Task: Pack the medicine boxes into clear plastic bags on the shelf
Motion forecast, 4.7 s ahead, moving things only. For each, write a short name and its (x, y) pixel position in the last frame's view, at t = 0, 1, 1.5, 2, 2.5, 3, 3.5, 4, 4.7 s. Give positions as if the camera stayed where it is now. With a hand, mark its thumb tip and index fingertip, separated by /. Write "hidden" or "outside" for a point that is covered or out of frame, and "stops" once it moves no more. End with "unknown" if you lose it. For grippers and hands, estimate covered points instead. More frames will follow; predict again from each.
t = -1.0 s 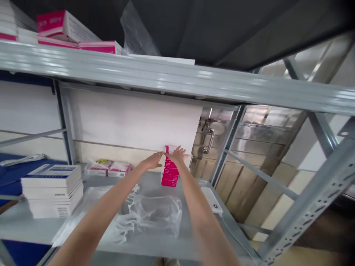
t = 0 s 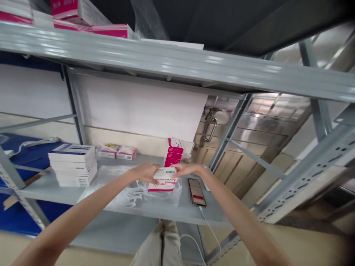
pink and white medicine box: (164, 179) (164, 183) (164, 184) (163, 186) (163, 189) stops
clear plastic bag: (163, 194) (163, 194) (163, 187) (162, 185) (163, 185) (165, 185) stops
left hand: (158, 184)/(160, 171) (157, 188)/(164, 180) (145, 183)/(145, 184) (147, 167)/(147, 171) (165, 166)/(166, 169) (166, 172)/(166, 173) (173, 180)/(173, 173) (167, 173)/(169, 180) (146, 180)/(149, 180)
right hand: (171, 179)/(169, 174) (171, 190)/(167, 181) (181, 185)/(182, 177) (188, 181)/(190, 183) (167, 173)/(166, 168) (170, 170)/(168, 174) (173, 171)/(171, 177) (173, 179)/(167, 177) (184, 193)/(181, 196)

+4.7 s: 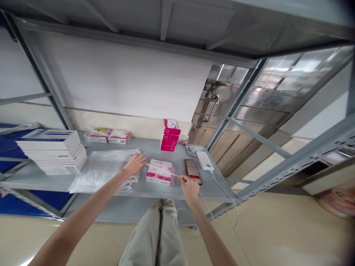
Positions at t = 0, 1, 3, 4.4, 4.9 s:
pink and white medicine box: (159, 172) (155, 162) (125, 139) stops
clear plastic bag: (160, 172) (155, 161) (126, 138) stops
clear plastic bag: hidden hidden (107, 169) (157, 168) (161, 177)
left hand: (141, 164)/(145, 164) (150, 167)/(154, 156) (120, 186)/(122, 189) (144, 175)/(150, 168) (147, 175)/(151, 176)

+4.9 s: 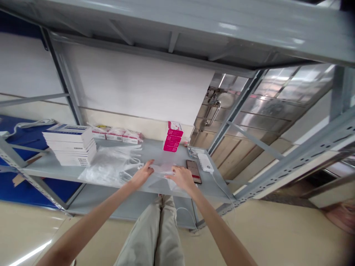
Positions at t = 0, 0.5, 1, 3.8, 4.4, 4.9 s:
clear plastic bag: (164, 173) (167, 175) (166, 183) (160, 174) (165, 170) (164, 160)
left hand: (151, 171)/(154, 172) (154, 174)/(163, 173) (158, 178)/(168, 172) (152, 176)/(157, 167) unknown
right hand: (168, 174)/(172, 173) (173, 170)/(174, 175) (171, 169)/(173, 176) (170, 182)/(161, 169) (170, 176)/(165, 165) (171, 151)/(161, 139)

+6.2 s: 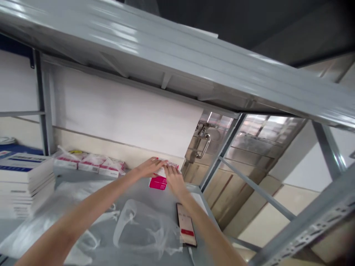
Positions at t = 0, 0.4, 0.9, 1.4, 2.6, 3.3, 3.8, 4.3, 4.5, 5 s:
pink and white medicine box: (164, 169) (165, 213) (148, 218) (140, 221) (139, 234) (138, 243) (139, 240) (139, 238) stops
clear plastic bag: (147, 229) (147, 229) (147, 229) (147, 229) (137, 240) (136, 248) (137, 244) (139, 240) (139, 240) (139, 237)
left hand: (156, 175)/(167, 164) (158, 216)/(154, 198) (136, 224)/(138, 208) (125, 227)/(134, 211) (127, 198)/(125, 200) (149, 212)/(151, 216) (139, 207)/(140, 214) (143, 223)/(143, 225) (143, 217)/(143, 226) (133, 208)/(138, 212)
right hand: (169, 175)/(164, 166) (179, 220)/(171, 196) (155, 231)/(152, 211) (147, 235)/(143, 217) (177, 201)/(177, 210) (138, 215)/(141, 223) (149, 208)/(142, 212) (149, 216)/(144, 225) (152, 223)/(145, 221) (154, 217)/(149, 219)

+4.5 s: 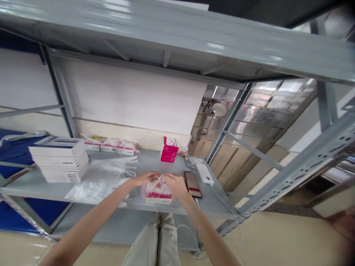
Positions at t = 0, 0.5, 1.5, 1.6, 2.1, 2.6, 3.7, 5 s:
pink and white medicine box: (159, 191) (158, 190) (157, 179) (156, 175) (146, 153) (142, 150) stops
clear plastic bag: (158, 189) (158, 188) (156, 178) (155, 174) (146, 151) (142, 148) stops
clear plastic bag: hidden hidden hidden hidden hidden hidden (106, 185) (148, 181)
left hand: (159, 176)/(160, 182) (150, 172)/(154, 175) (150, 183)/(158, 173) (148, 179)/(156, 170) (141, 161)/(143, 151) (141, 163)/(141, 151) (128, 204)/(128, 193) (138, 180)/(136, 181)
right hand: (166, 181)/(160, 180) (167, 176)/(164, 178) (156, 188)/(155, 170) (154, 184)/(153, 167) (145, 159)/(144, 149) (143, 154)/(141, 147) (120, 185)/(117, 187) (170, 184)/(160, 180)

